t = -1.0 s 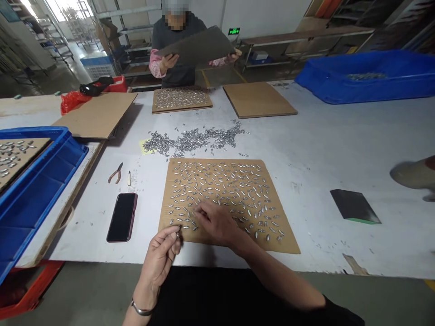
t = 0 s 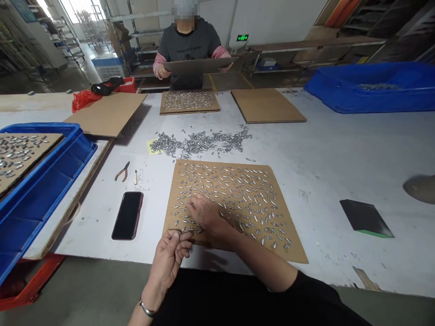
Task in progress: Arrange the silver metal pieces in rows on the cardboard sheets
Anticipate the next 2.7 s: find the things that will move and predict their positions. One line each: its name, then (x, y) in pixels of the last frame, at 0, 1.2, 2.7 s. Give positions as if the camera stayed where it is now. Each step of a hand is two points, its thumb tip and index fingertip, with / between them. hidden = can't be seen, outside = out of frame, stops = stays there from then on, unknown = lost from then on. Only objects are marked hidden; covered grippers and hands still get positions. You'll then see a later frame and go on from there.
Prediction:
few small silver metal pieces: (180, 235) (181, 238) (198, 225)
left hand: (182, 231)/(178, 236) (179, 225)/(186, 224) (198, 224)/(199, 228)
right hand: (190, 203)/(191, 208) (185, 236)/(187, 237) (216, 174)/(217, 178)

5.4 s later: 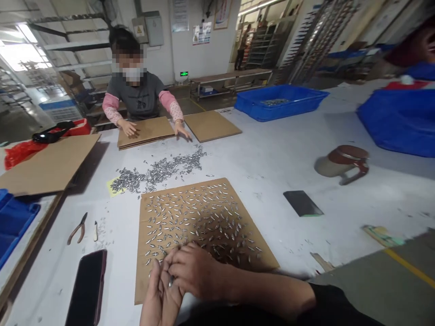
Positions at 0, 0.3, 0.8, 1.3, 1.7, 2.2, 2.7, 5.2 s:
few small silver metal pieces: (170, 280) (175, 278) (183, 275) (178, 270) (175, 272) (172, 268) (173, 267) hidden
left hand: (159, 259)/(174, 253) (167, 260)/(177, 256) (182, 273)/(185, 282) (175, 271)/(179, 266) (172, 271)/(178, 272) (171, 268)/(175, 270) (172, 266)/(176, 269) (141, 223)/(139, 224)
right hand: (173, 286)/(176, 280) (175, 283)/(178, 279) (189, 274)/(186, 278) (189, 220)/(186, 226) (185, 190)/(183, 194) (179, 192)/(176, 194) (184, 193)/(185, 195) (248, 206)/(247, 214)

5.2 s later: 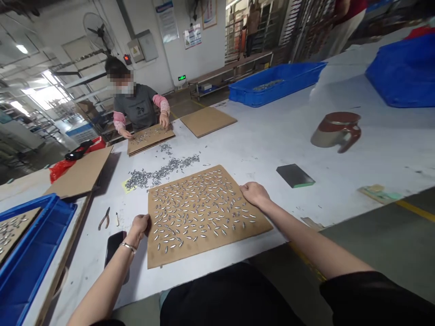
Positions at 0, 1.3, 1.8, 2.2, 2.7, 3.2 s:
cardboard sheet covered with silver pieces: (198, 210) (115, 220) outside outside outside outside
left hand: (151, 212)/(150, 213) outside unknown

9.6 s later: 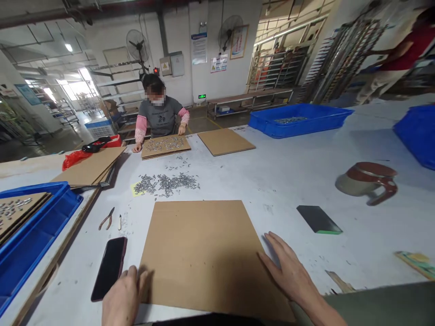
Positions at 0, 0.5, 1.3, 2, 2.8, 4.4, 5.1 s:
plain brown cardboard sheet: (205, 254) (198, 247) (197, 234) stops
left hand: (151, 272)/(141, 279) (188, 247)/(177, 231) (198, 224)/(194, 217) (201, 229)/(198, 222) (193, 222)/(191, 216) (194, 224)/(193, 217) (171, 212)/(175, 211)
right hand: (263, 251)/(263, 233) (229, 226)/(230, 213) (227, 196)/(224, 193) (164, 192)/(169, 180) (168, 182)/(168, 180) unknown

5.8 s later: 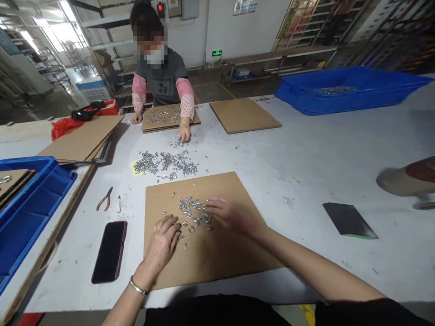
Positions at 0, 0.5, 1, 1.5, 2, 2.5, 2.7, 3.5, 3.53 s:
left hand: (180, 231)/(184, 225) (173, 225)/(177, 217) (178, 218)/(181, 209) (182, 210)/(186, 204) (187, 245)/(192, 235) (174, 226)/(178, 218) (170, 207)/(174, 200) (165, 202)/(169, 195) (164, 202)/(169, 196)
right hand: (207, 215)/(197, 214) (198, 210)/(189, 205) (217, 215)/(206, 208) (217, 224)/(206, 219) (210, 227)/(198, 223) (224, 212)/(214, 208) (216, 202)/(205, 198) (195, 179)/(191, 176) (194, 177)/(193, 172)

